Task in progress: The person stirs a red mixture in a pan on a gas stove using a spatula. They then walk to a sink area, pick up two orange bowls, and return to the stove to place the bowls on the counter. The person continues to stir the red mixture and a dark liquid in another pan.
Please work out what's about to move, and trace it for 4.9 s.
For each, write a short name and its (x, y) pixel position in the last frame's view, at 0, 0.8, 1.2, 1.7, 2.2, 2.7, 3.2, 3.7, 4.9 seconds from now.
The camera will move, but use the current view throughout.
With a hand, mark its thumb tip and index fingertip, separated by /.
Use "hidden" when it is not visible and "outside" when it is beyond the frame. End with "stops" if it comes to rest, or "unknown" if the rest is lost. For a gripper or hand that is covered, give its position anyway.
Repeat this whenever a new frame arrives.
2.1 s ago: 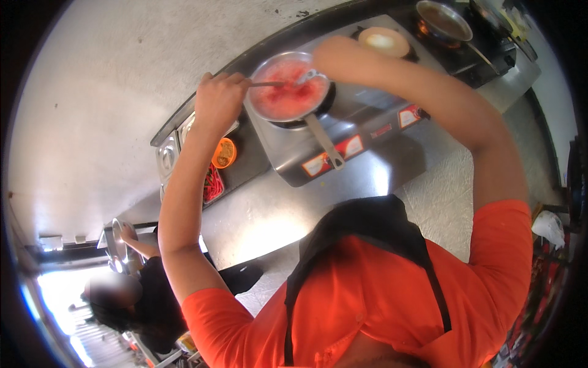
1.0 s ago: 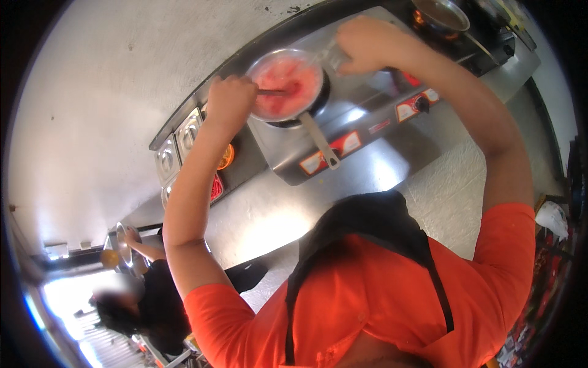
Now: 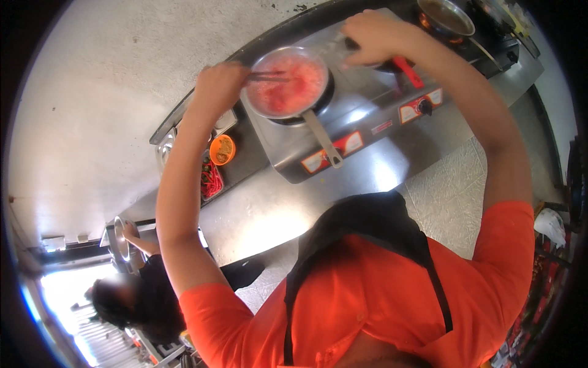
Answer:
metal tongs: (266, 76) (258, 77) (255, 79) (246, 82) (238, 91) (254, 71) (262, 67) (257, 75) (262, 68)
metal kitchen scissors: (338, 49) (305, 73) (300, 77) (304, 77) (308, 62) (342, 51) (350, 66) (305, 68) (356, 47)
left hand: (243, 82)/(245, 75) (235, 78)/(237, 74) (234, 82)/(234, 76) (218, 86)/(224, 83) (216, 96)/(217, 90) (234, 76)/(236, 67) (239, 64)/(240, 62) (228, 76)/(232, 73) (244, 68)/(245, 64)
right hand: (352, 63)/(360, 40) (325, 77)/(331, 67) (323, 81)/(328, 73) (324, 84)/(333, 72) (326, 66)/(330, 58) (357, 57)/(360, 44) (371, 78)/(373, 55) (329, 67)/(331, 57) (368, 63)/(377, 42)

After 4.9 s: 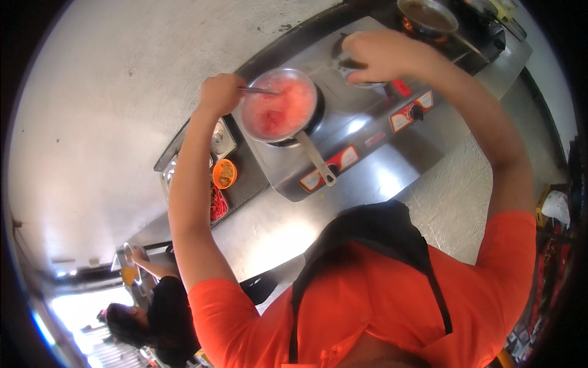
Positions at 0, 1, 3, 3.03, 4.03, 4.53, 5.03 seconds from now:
metal tongs: (257, 90) (246, 94) (471, 168) (483, 175) hidden hidden hidden
metal kitchen scissors: (345, 63) (343, 73) (490, 216) (493, 217) (549, 152) hidden outside
left hand: (240, 92)/(241, 88) (229, 102)/(229, 94) (468, 190)/(462, 188) (481, 191)/(475, 187) unknown
right hand: (357, 77)/(364, 55) (361, 82)/(366, 57) (486, 214)/(484, 215) (491, 214)/(488, 214) (550, 160)/(552, 160) unknown

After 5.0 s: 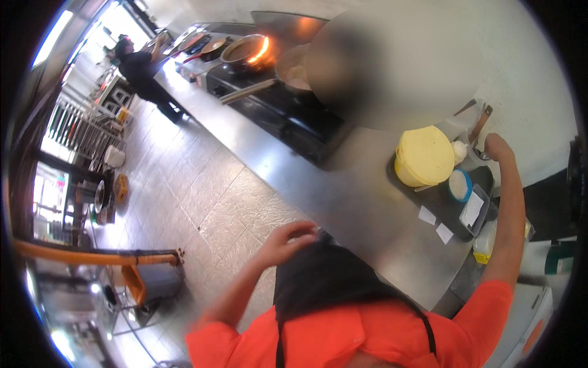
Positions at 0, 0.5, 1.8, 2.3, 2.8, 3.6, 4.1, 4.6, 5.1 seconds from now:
metal kitchen scissors: (481, 154) (461, 168) hidden hidden hidden hidden hidden hidden hidden
left hand: (310, 240)/(313, 230) (259, 299)/(260, 304) (229, 299)/(234, 299) (182, 339)/(186, 337) (188, 352)/(192, 353) outside (66, 289)/(69, 294) (64, 233)/(67, 235) (110, 176)/(112, 178)
right hand: (483, 143)/(484, 143) (387, 157)/(383, 144) (144, 226)/(146, 226) (153, 277)/(154, 275) (164, 315)/(165, 310) (80, 345)/(80, 347) (81, 332)/(81, 335) (77, 310)/(78, 309) (124, 178)/(128, 175)

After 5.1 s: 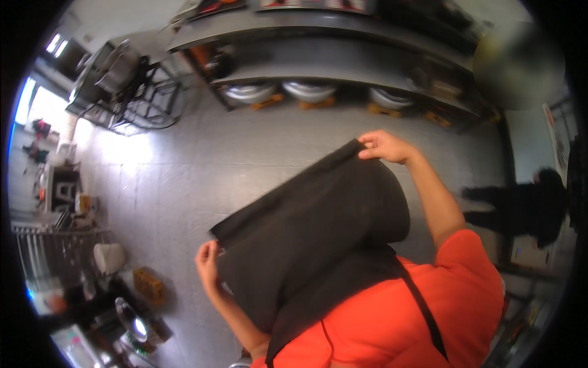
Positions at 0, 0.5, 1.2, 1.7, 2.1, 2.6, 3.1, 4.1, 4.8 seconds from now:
left hand: (210, 248)/(214, 248) (232, 286)/(235, 286) (85, 204)/(84, 204) (106, 228)/(108, 229) (58, 191)/(59, 192) (70, 209)/(72, 212) (48, 206)/(49, 207) (47, 228)/(47, 230) (42, 235)/(42, 236)
right hand: (364, 156)/(358, 149) (162, 200)/(162, 198) (126, 147)/(128, 147) (83, 160)/(84, 162) (84, 154)/(86, 154) (62, 164)/(63, 164) (61, 178)/(62, 177) (55, 215)/(56, 215) (41, 229)/(41, 227)

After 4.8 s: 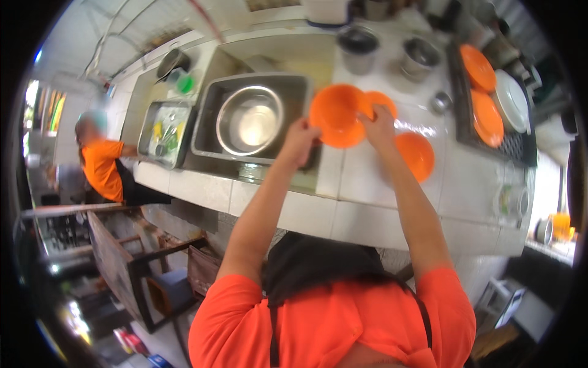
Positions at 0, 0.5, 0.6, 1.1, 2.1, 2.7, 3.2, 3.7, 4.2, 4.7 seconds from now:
orange plastic bowl: (340, 115) (262, 110) (253, 112) (164, 21) (298, 112) (268, 76) (274, 81) (357, 136) (467, 278) (459, 355)
orange plastic bowl: hidden hidden hidden (224, 115) (252, 72) (204, 132) (198, 138) (252, 136) (441, 225) (484, 309)
left hand: (319, 129)/(316, 123) (243, 128)/(242, 113) (234, 127)/(236, 114) (216, 127)/(220, 119) (241, 63)/(250, 51) (194, 142)/(194, 135) (187, 141)/(189, 136) (237, 148)/(233, 125) (433, 228)/(433, 214) (485, 304)/(488, 303)
right hand: (358, 115)/(369, 107) (264, 94)/(268, 83) (254, 96)/(257, 86) (148, 1)/(139, 3) (296, 98)/(300, 94) (262, 63)/(262, 59) (273, 80)/(273, 79) (379, 157)/(377, 149) (471, 303)/(473, 296) (452, 367)/(454, 364)

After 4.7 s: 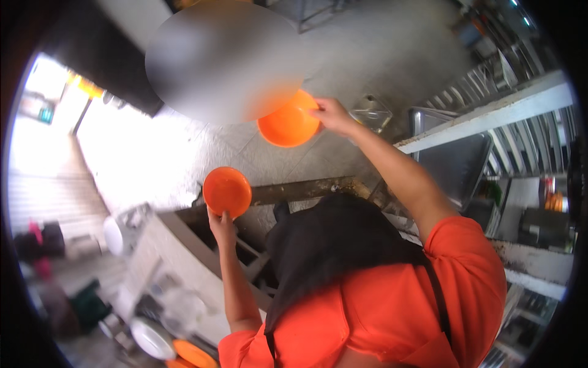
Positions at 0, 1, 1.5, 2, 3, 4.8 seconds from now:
orange plastic bowl: (288, 119) (400, 2) outside outside outside outside
orange plastic bowl: (227, 192) outside outside outside outside outside
left hand: (226, 210)/(218, 200) outside outside outside outside outside
right hand: (310, 112)/(304, 108) (411, 5)/(409, 8) outside outside outside outside

